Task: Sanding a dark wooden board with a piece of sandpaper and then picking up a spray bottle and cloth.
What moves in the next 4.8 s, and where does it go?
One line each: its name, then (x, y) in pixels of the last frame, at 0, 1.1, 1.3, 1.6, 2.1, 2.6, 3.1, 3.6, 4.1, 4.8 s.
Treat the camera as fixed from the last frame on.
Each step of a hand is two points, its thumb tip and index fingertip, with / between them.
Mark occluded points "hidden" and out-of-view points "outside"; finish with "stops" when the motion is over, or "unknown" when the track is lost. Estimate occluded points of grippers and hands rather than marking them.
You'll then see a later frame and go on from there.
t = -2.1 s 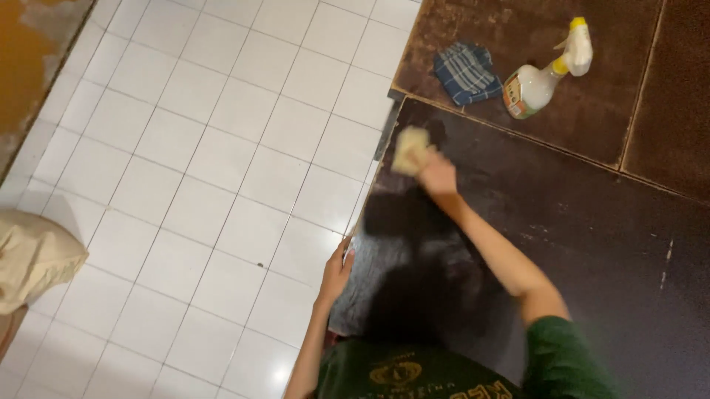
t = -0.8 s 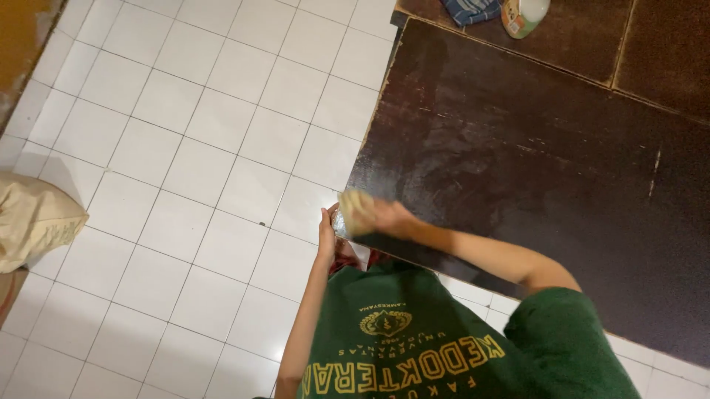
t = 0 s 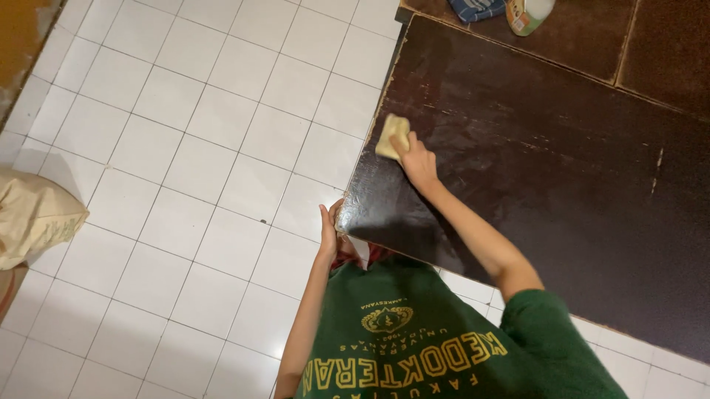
yellow sanding pad: (393, 136) (394, 243) (361, 231) (449, 261) (478, 268) (467, 263) (476, 254) (493, 258) (596, 285) (603, 290)
left hand: (318, 204)/(343, 198) (327, 203)/(343, 197) (332, 205)/(340, 198) (359, 218)/(339, 204) (400, 235)/(406, 220) (433, 249)/(432, 231) (474, 253)/(472, 234) (469, 245)/(470, 234) (520, 244)/(516, 255) (604, 284)/(604, 288)
right hand: (397, 158)/(393, 147) (403, 253)/(391, 250) (377, 240)/(360, 237) (456, 278)/(440, 264) (488, 289)/(472, 273) (476, 282)/(464, 266) (480, 273)/(472, 258) (495, 277)/(489, 260) (577, 300)/(587, 288) (587, 301)/(598, 288)

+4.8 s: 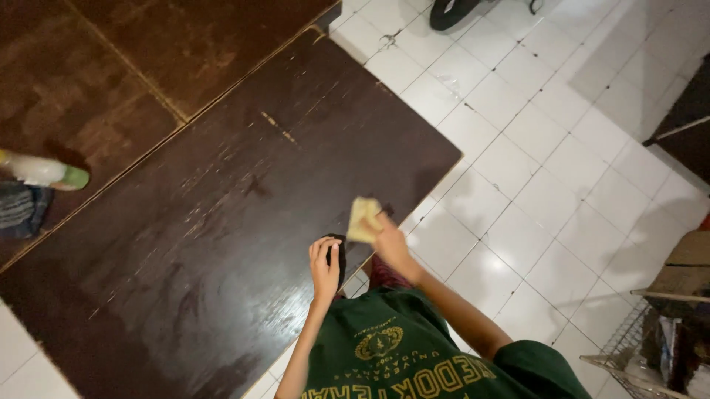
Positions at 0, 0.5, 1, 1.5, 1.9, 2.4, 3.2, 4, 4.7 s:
yellow sanding pad: (364, 221) (395, 191) (430, 165) (430, 162) (409, 190) (413, 170) (413, 147) (408, 129) (385, 101)
left hand: (335, 244)/(340, 244) (360, 219)/(364, 215) (372, 203)/(376, 200) (383, 191)/(387, 186) (393, 182)/(396, 177) (390, 180)/(394, 177) (374, 171)/(378, 168) (355, 164)/(360, 159) (354, 130)/(352, 125)
right hand: (368, 238)/(360, 223) (403, 209)/(396, 197) (431, 185)/(426, 170) (435, 181)/(429, 168) (419, 201)/(410, 188) (424, 181)/(414, 172) (423, 164)/(409, 143) (415, 143)/(408, 127) (395, 117)/(383, 100)

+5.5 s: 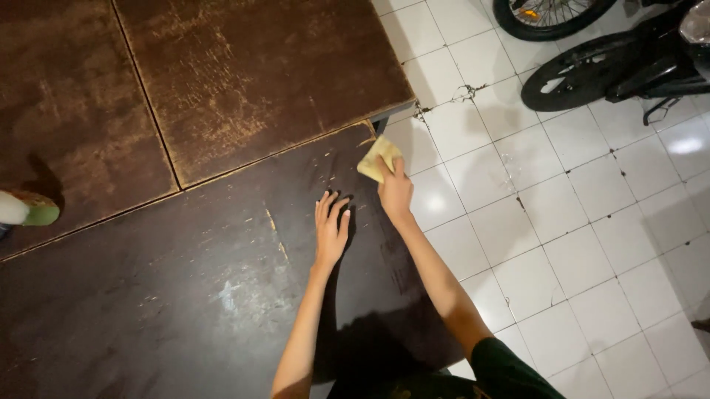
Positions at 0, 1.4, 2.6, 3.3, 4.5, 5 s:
yellow sanding pad: (379, 160) (369, 126) (329, 136) (263, 168) (241, 185) (248, 186)
left hand: (347, 211)/(348, 201) (327, 212)/(325, 199) (336, 207)/(334, 198) (221, 234)/(219, 222) (166, 247)/(164, 241) (222, 218)/(215, 209)
right hand: (384, 181)/(378, 163) (369, 152)/(368, 134) (339, 160)/(330, 144) (274, 188)/(278, 172) (254, 207)/(252, 188) (266, 205)/(256, 189)

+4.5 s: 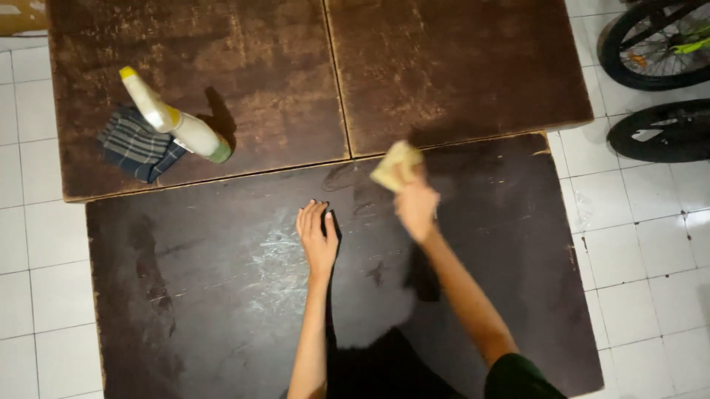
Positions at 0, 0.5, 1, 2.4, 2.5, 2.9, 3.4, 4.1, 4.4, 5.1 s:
yellow sanding pad: (397, 166) (409, 169) (397, 159) (139, 205) (163, 203) (133, 198) (324, 179) (350, 250) (313, 329) (431, 323)
left hand: (329, 212)/(326, 206) (387, 196)/(382, 185) (390, 204)/(373, 184) (152, 265)/(143, 250) (150, 265)/(142, 253) (117, 272)/(112, 257) (164, 279)/(167, 265) (257, 325)/(266, 305) (279, 332)/(284, 311) (385, 325)/(394, 319)
right hand: (406, 191)/(406, 171) (423, 192)/(416, 173) (399, 181)/(393, 161) (166, 221)/(139, 211) (186, 217)/(162, 208) (156, 216)/(130, 205) (321, 205)/(324, 177) (353, 276)/(355, 255) (324, 344)/(314, 327) (432, 337)/(437, 320)

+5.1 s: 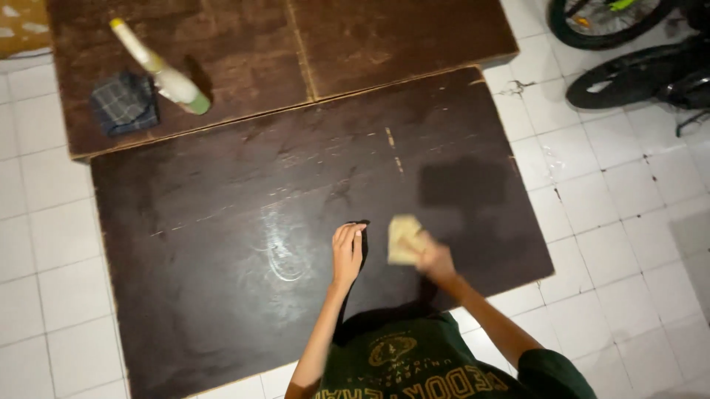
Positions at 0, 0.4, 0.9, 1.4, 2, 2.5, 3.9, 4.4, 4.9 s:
yellow sanding pad: (405, 239) (411, 257) (453, 211) (482, 188) (434, 178) (435, 146) (392, 125) (368, 160) (339, 199)
left hand: (359, 230)/(367, 225) (414, 224)/(417, 213) (447, 219)/(445, 205) (436, 215)/(434, 202) (410, 178)/(408, 169) (404, 179)/(404, 170) (363, 184)/(355, 172) (334, 201)/(337, 195) (297, 226)/(302, 221)
right hand: (407, 251)/(410, 236) (418, 268)/(411, 255) (460, 237)/(461, 225) (481, 214)/(486, 210) (445, 199)/(446, 192) (442, 166)/(446, 157) (400, 138)/(402, 137) (385, 165)/(389, 165) (354, 199)/(355, 197)

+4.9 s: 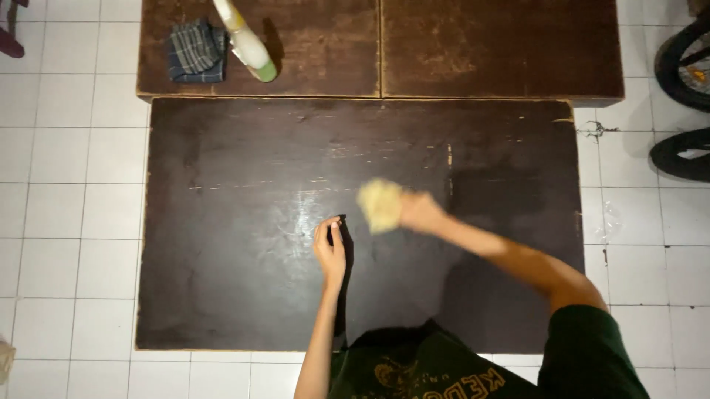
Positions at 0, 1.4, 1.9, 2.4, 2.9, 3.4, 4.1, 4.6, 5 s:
yellow sanding pad: (380, 205) (273, 216) (249, 189) (198, 155) (225, 172) (210, 230) (289, 292) (315, 239) (360, 238)
left hand: (333, 223)/(339, 219) (229, 213)/(231, 206) (198, 217)/(200, 209) (160, 235)/(163, 220) (155, 254)/(155, 238) (162, 269)/(164, 254) (233, 262)/(240, 247) (265, 268)/(270, 254) (299, 278)/(305, 264)
right hand: (397, 210)/(398, 208) (289, 211)/(283, 207) (264, 195)/(261, 193) (211, 166)/(202, 159) (234, 194)/(220, 179) (213, 251)/(203, 235) (292, 268)/(288, 254) (337, 239)/(337, 214) (374, 241)/(362, 228)

